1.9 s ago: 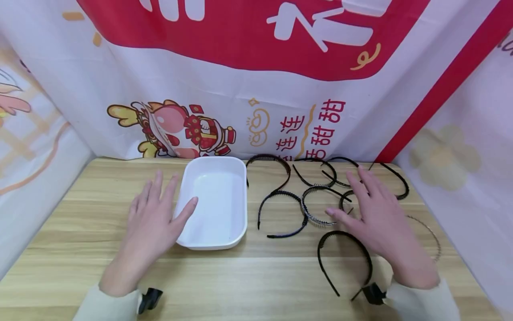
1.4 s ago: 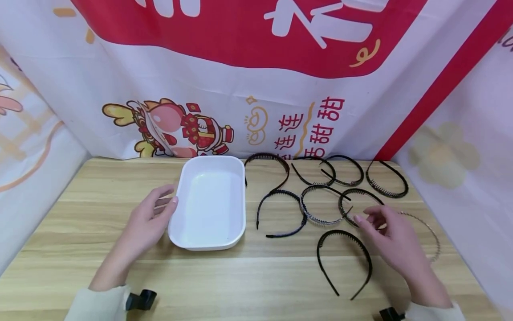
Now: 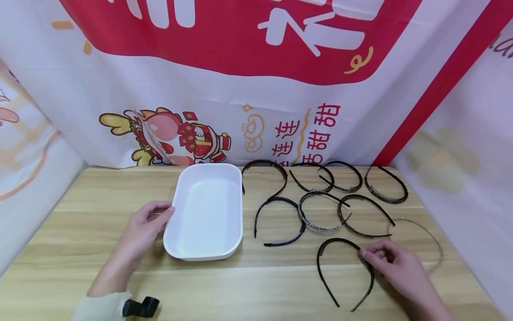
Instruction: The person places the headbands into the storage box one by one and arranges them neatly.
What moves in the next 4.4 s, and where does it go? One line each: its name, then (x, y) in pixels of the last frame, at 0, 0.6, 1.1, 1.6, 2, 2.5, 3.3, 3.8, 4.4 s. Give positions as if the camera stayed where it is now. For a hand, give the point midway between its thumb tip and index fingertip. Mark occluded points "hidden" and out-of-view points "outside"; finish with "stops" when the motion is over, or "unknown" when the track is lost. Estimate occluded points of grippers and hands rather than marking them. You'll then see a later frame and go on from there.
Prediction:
right hand: (358, 251) (357, 252) (358, 252) (357, 256) (356, 259) (357, 263) (358, 259) (360, 251) (362, 252)

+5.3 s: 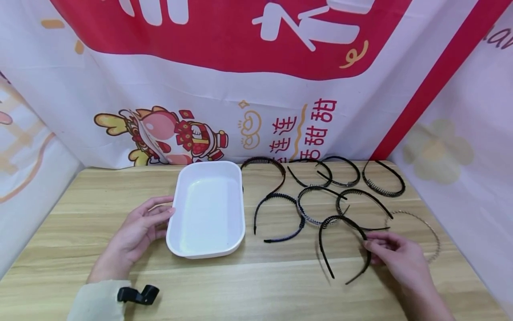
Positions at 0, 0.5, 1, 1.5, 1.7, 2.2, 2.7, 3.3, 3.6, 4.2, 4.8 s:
black toothed headband: (345, 247) (336, 235) (318, 227) (297, 221) (287, 219) (266, 211) (242, 207) (219, 208) (210, 206) (205, 209) (204, 211)
right hand: (360, 240) (351, 226) (335, 218) (315, 210) (306, 207) (285, 198) (260, 192) (237, 192) (228, 190) (222, 192) (220, 194)

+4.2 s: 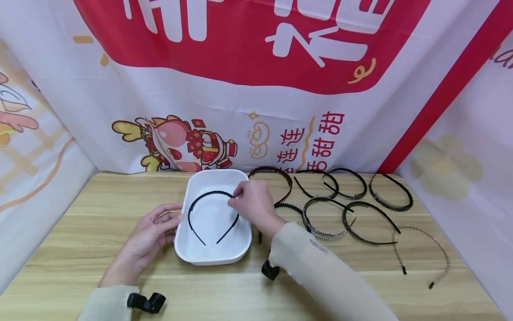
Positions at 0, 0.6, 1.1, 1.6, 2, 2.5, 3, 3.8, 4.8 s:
right hand: (229, 200) (228, 201) (229, 202) (230, 203) (227, 201) (228, 190) (245, 196) (282, 202) (316, 195)

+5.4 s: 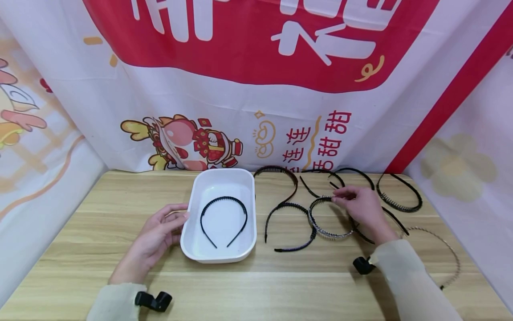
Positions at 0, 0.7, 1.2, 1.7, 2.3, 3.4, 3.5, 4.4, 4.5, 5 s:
black toothed headband with silver trim: (333, 218) (333, 218) (331, 218) (330, 216) (325, 206) (311, 198) (306, 198) (280, 200) (280, 200) (277, 203)
right hand: (329, 196) (325, 198) (327, 198) (329, 195) (326, 192) (319, 188) (316, 187) (295, 190) stops

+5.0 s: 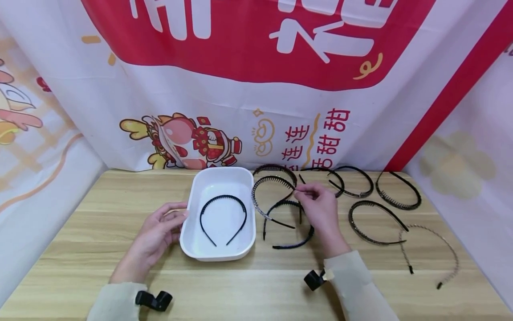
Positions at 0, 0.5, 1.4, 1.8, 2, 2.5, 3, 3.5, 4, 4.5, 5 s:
black toothed headband with silver trim: (276, 201) (272, 202) (261, 206) (250, 203) (241, 201) (227, 202) (222, 207) (222, 210) (221, 213) (221, 215) (222, 218)
right hand: (291, 190) (288, 192) (278, 194) (268, 192) (262, 195) (248, 195) (241, 197) (240, 197) (237, 199) stops

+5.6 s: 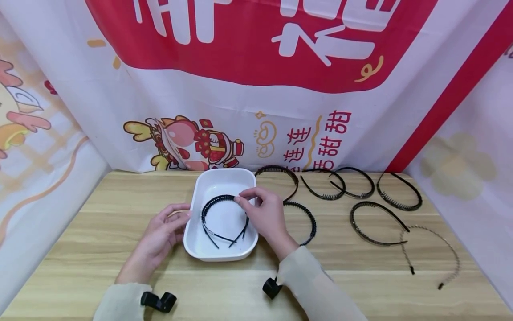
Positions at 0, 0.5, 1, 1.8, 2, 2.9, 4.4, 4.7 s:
right hand: (234, 196) (245, 198) (267, 204) (306, 220) (311, 224) (308, 228) (311, 230) (312, 230)

